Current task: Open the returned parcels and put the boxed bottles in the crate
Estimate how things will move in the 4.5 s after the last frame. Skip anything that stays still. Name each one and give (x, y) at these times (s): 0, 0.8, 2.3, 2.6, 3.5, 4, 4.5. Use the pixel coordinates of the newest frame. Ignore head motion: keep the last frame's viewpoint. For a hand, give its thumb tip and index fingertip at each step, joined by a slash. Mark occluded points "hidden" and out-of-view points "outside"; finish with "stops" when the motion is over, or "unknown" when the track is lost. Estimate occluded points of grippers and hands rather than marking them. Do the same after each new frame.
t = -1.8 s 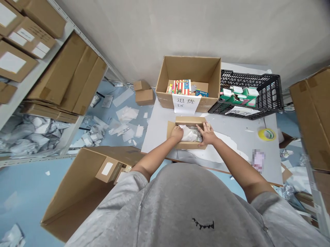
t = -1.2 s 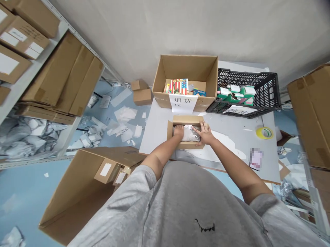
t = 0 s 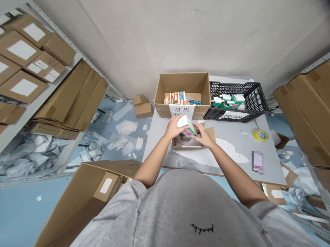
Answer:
green and white bottle box: (186, 126) (184, 128) (188, 129) (186, 132) (182, 131) (184, 134) (188, 136)
left hand: (189, 127)/(185, 115) (186, 127)/(178, 118) (186, 129)/(184, 122) (180, 120)/(182, 113) (182, 117)/(182, 115) (178, 119)/(179, 120) (182, 120)/(181, 123)
right hand: (191, 136)/(193, 122) (182, 136)/(187, 126) (184, 137)/(191, 126) (189, 136)/(189, 128) (182, 135)/(185, 127) (183, 140)/(184, 129) (188, 142)/(188, 131)

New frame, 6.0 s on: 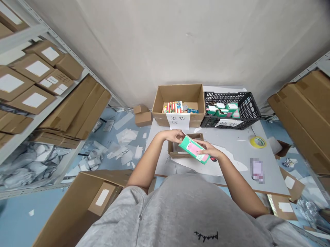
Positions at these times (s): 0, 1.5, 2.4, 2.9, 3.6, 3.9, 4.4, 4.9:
green and white bottle box: (195, 149) (196, 132) (190, 133) (184, 138) (184, 138) (184, 139) (189, 138) (194, 136)
pink bottle: hidden (172, 121) (172, 130) (172, 136) (171, 136) (172, 137) (177, 136) (178, 136)
left hand: (183, 145)/(184, 141) (164, 109)/(165, 110) unknown
right hand: (198, 154)/(192, 142) (196, 136)/(196, 128) (189, 137)/(190, 130) (182, 142)/(185, 133) (181, 144)/(185, 135) (181, 144)/(185, 135) (187, 142)/(189, 136) (193, 141)/(194, 135)

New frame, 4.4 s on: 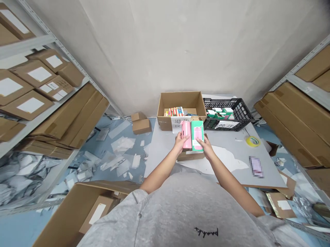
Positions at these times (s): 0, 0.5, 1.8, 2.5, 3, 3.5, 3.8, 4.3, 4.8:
pink bottle: (187, 134) (187, 134) (187, 134) (187, 134) (185, 135) (185, 136) (176, 119) (182, 113) (185, 114)
left hand: (189, 135)/(186, 133) (188, 134)/(188, 132) (188, 133)/(187, 132) (187, 132)/(186, 131) (187, 132)/(185, 130) (187, 132)/(184, 131) (172, 111)/(172, 112) (180, 105)/(175, 105) (187, 110)/(177, 100)

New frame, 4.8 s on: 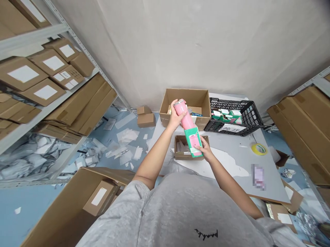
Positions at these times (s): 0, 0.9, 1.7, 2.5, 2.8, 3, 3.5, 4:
green and white bottle box: (194, 142) (198, 139) (200, 139) (198, 141) (198, 140) (198, 141) (198, 140) (209, 134)
pink bottle: (185, 115) (195, 123) hidden hidden hidden hidden hidden hidden
left hand: (188, 112)/(179, 100) (195, 123)/(195, 123) (198, 125)/(197, 124) (196, 123)/(196, 115) (196, 124)/(201, 123) (197, 126)/(202, 125) (198, 132)/(202, 123) (208, 136)/(215, 128)
right hand: (194, 147)/(195, 135) (197, 143)/(200, 131) (198, 144)/(201, 131) (197, 144)/(199, 133) (198, 144)/(199, 133) (197, 144)/(198, 134) (197, 144)/(197, 136) (209, 137)/(215, 126)

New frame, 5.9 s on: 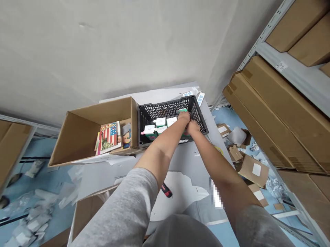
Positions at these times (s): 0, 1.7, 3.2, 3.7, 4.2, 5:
green and white bottle box: (184, 114) (140, 167) hidden hidden hidden hidden
left hand: (190, 117)/(188, 115) (84, 226)/(91, 214) outside outside outside outside
right hand: (186, 127)/(186, 119) (113, 231)/(121, 218) outside outside outside outside/(64, 244)

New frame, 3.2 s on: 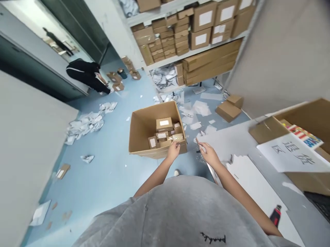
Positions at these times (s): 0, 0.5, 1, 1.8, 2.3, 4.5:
wide cardboard parcel with white label: (164, 123) (164, 123) (164, 123) (164, 125) hidden (234, 156)
small cardboard parcel with white label: (177, 127) (177, 127) (177, 127) (177, 127) (176, 122) (252, 182)
left hand: (178, 146)/(180, 142) (153, 138)/(154, 135) (158, 129)/(155, 127) (162, 124)/(157, 123) unknown
right hand: (200, 149)/(196, 144) (171, 132)/(170, 129) (168, 126)/(171, 123) (172, 130)/(178, 125) (171, 126)/(177, 121) (206, 137)/(210, 131)

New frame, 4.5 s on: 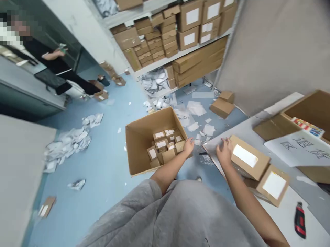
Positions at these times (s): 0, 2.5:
cardboard parcel with label on its narrow side: (169, 156) (182, 126)
left hand: (193, 141)/(192, 140) (169, 126)/(169, 126)
right hand: (218, 147)/(221, 140) (188, 131)/(193, 127)

